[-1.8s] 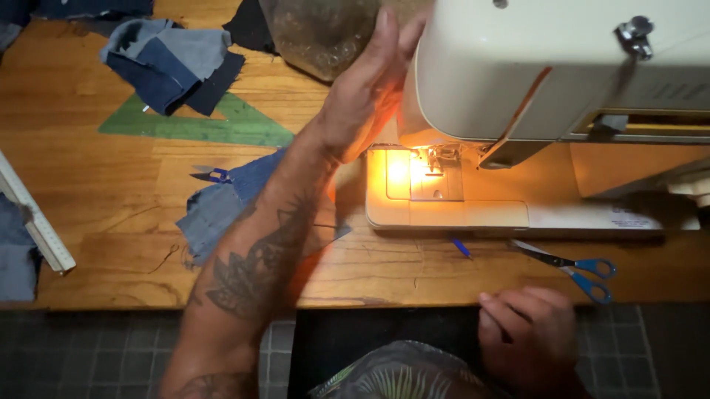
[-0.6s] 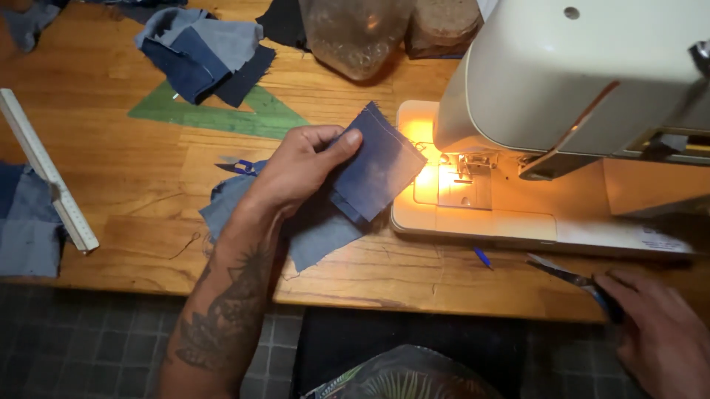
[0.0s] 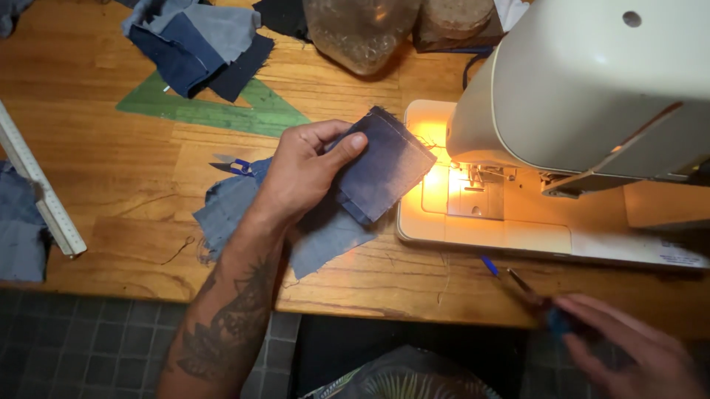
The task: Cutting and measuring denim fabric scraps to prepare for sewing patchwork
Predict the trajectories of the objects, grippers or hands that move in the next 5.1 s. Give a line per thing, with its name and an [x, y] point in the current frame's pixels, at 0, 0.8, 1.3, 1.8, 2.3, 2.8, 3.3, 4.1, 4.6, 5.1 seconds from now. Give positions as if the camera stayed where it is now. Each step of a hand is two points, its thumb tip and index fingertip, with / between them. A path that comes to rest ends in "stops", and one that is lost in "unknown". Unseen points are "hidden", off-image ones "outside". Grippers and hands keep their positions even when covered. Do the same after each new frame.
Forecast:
navy and blue two-panel denim piece: [383, 165] [380, 175] [370, 212] [411, 306] [417, 295] [420, 297] [410, 298] [397, 289] [373, 295] [375, 293]
blue-handled scissors: [546, 307] [443, 244] [460, 302] [582, 296] stops
light denim patch with blue strip: [322, 233] [322, 233] [322, 233] [322, 233] [322, 233] [322, 233] [322, 233] [322, 233] [322, 233] [289, 208]
left hand: [364, 138]/[368, 143] [359, 149]/[365, 149] [354, 190]/[364, 178] [437, 305]/[411, 280] [401, 286]/[371, 265] [431, 351]/[434, 286] [433, 329]/[410, 277] [384, 324]/[390, 280] [345, 328]/[337, 283] [269, 222]/[261, 186]
right hand: [571, 342]/[556, 302] [449, 281]/[421, 252] [483, 321]/[481, 315] [517, 349]/[534, 304] [467, 290]/[483, 258] [455, 318]/[449, 302] outside/[419, 387] [438, 339]/[440, 312] [425, 342]/[424, 326] [408, 342]/[405, 312]

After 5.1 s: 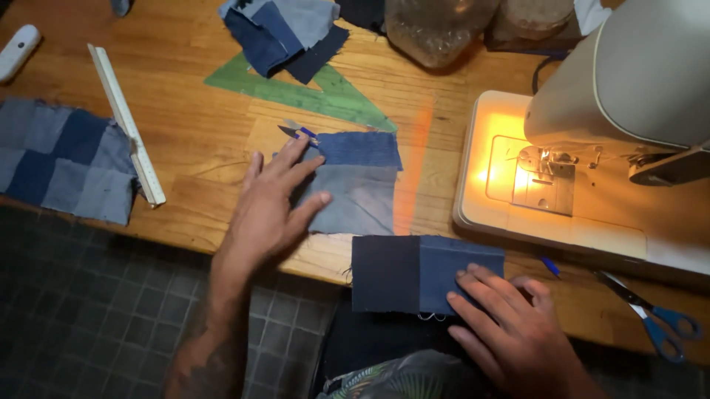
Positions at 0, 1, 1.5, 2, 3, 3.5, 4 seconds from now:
navy and blue two-panel denim piece: [424, 274] [384, 236] [411, 266] stops
white triangular scale ruler: [126, 124] [127, 121] [242, 201] [443, 341] [514, 292] [615, 355] [578, 369]
blue pen: [550, 266] [550, 266] [553, 269] [561, 291] [581, 348] hidden hidden
light denim patch with blue strip: [348, 183] [229, 73] stops
left hand: [328, 194]/[324, 160] [138, 111]/[124, 123] unknown
right hand: [452, 328]/[451, 298] [388, 339]/[385, 282] [568, 285]/[579, 314] [533, 377]/[523, 344] [559, 324]/[551, 292] [531, 355]/[512, 340] [563, 360]/[567, 363]

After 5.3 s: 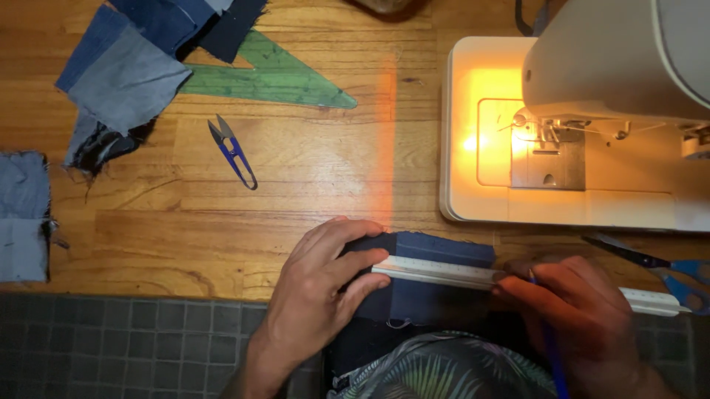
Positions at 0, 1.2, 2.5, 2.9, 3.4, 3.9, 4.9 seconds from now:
white triangular scale ruler: [524, 284] [524, 281] [525, 269] [524, 269] [523, 269] [522, 270] [532, 269]
blue pen: [549, 332] [528, 286] [523, 300] [526, 296] [528, 275] [521, 274] [530, 300]
left hand: [389, 277]/[383, 257] [493, 337]/[469, 292] [468, 318]/[479, 295] [470, 314]/[483, 289] [471, 310]/[484, 286] stops
right hand: [504, 302]/[503, 281] [473, 282]/[476, 268] [500, 299]/[481, 273] [514, 301]/[480, 269] [481, 269]/[477, 256] [475, 270]/[475, 261] [504, 292]/[489, 261]

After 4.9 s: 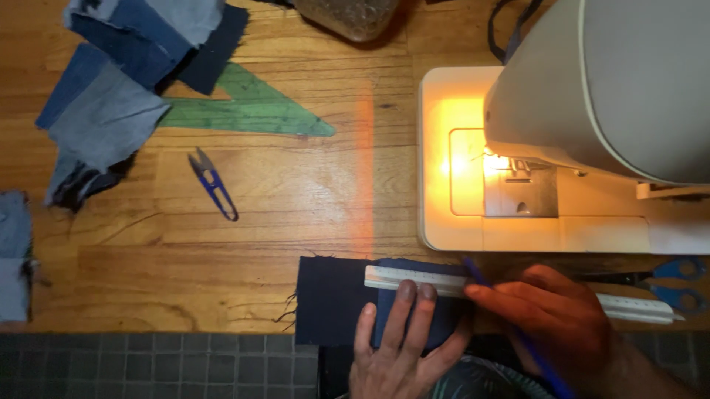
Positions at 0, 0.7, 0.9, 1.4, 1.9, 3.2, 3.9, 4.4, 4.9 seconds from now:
white triangular scale ruler: [519, 294] [518, 294] [520, 294] [520, 293] [520, 293] [488, 319] [490, 314] [498, 311] [498, 308]
blue pen: [517, 327] [516, 300] [513, 301] [517, 303] [535, 326] [539, 344] [494, 336] [461, 337] [457, 335]
left hand: [463, 334]/[471, 314] [461, 331]/[471, 310] [455, 332]/[472, 309] [459, 334]/[472, 309] [453, 346]/[468, 319] [339, 326]/[338, 308] [346, 315]/[360, 296] [334, 297]/[375, 287] [304, 321]/[330, 297]
right hand: [492, 318]/[475, 287] [471, 293]/[468, 281] [470, 292]/[466, 283] [473, 288]/[469, 281] [491, 330]/[496, 304] [510, 330]/[494, 313] [482, 340]/[459, 303] [458, 317]/[432, 307] [448, 318]/[431, 308]

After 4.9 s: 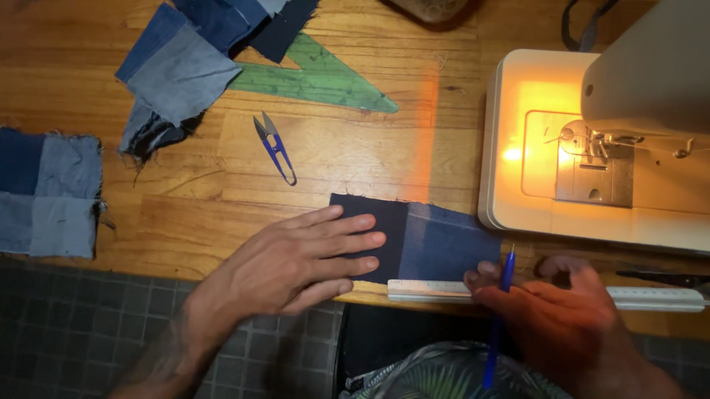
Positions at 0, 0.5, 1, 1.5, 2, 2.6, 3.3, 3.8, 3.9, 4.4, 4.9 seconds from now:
navy and blue two-panel denim piece: [410, 241] [410, 241] [410, 241] [410, 241] [410, 241] [410, 241] [410, 241] [400, 251] [397, 250] stops
white triangular scale ruler: [546, 295] [541, 299] [532, 309] [536, 310] [550, 314] [558, 311] [532, 312] [482, 290] [463, 282] [443, 293] [450, 283]
blue pen: [499, 318] [496, 319] [487, 323] [489, 326] [552, 300] [545, 300] [588, 340] [583, 361] [550, 354] [477, 344] [500, 350]
left hand: [350, 286]/[377, 265] [353, 281]/[363, 273] [370, 298]/[366, 278] [395, 295]/[385, 276] [394, 292]/[388, 277] [395, 291]/[390, 276] [383, 280]/[387, 264] [404, 277]/[406, 244] [401, 278]/[396, 244] [443, 280]/[417, 198] [455, 313]/[427, 201]
right hand: [491, 301]/[475, 289] [501, 309]/[472, 284] [490, 306]/[463, 294] [494, 305]/[465, 296] [508, 298]/[492, 286] [499, 298]/[489, 288] [546, 344]/[544, 308] [532, 375]/[532, 335] [504, 355]/[495, 318] [449, 341]/[452, 306] [462, 357]/[463, 332]

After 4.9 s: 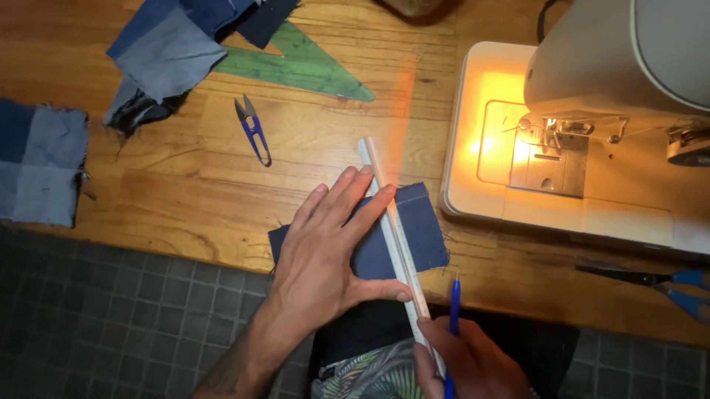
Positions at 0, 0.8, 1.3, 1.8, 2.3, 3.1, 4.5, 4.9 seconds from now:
white triangular scale ruler: [406, 269] [404, 264] [403, 261] [405, 270] [258, 107] [319, 40] stops
blue pen: [453, 338] [431, 249] [434, 252] [532, 295] [410, 104] [385, 125] stops
light denim patch with blue strip: [166, 49] [166, 49] [166, 49] [166, 49] [166, 49] [195, 40] outside [94, 11]
frayed gray-blue denim scrap: [140, 107] [140, 107] [140, 107] [140, 107] [140, 107] [140, 107] [140, 107] [167, 95]
left hand: [412, 300]/[391, 190] [412, 298]/[391, 189] [413, 296]/[391, 189] [397, 267]/[384, 204] [214, 90]/[171, 74] [147, 24]/[137, 34] outside [165, 101]/[160, 102]
right hand: [422, 347]/[423, 321] [432, 263]/[434, 243] [438, 266]/[432, 251] [554, 345]/[526, 312] [426, 164]/[424, 130] [379, 302]/[374, 256] [368, 305]/[356, 253] [351, 299]/[344, 245]

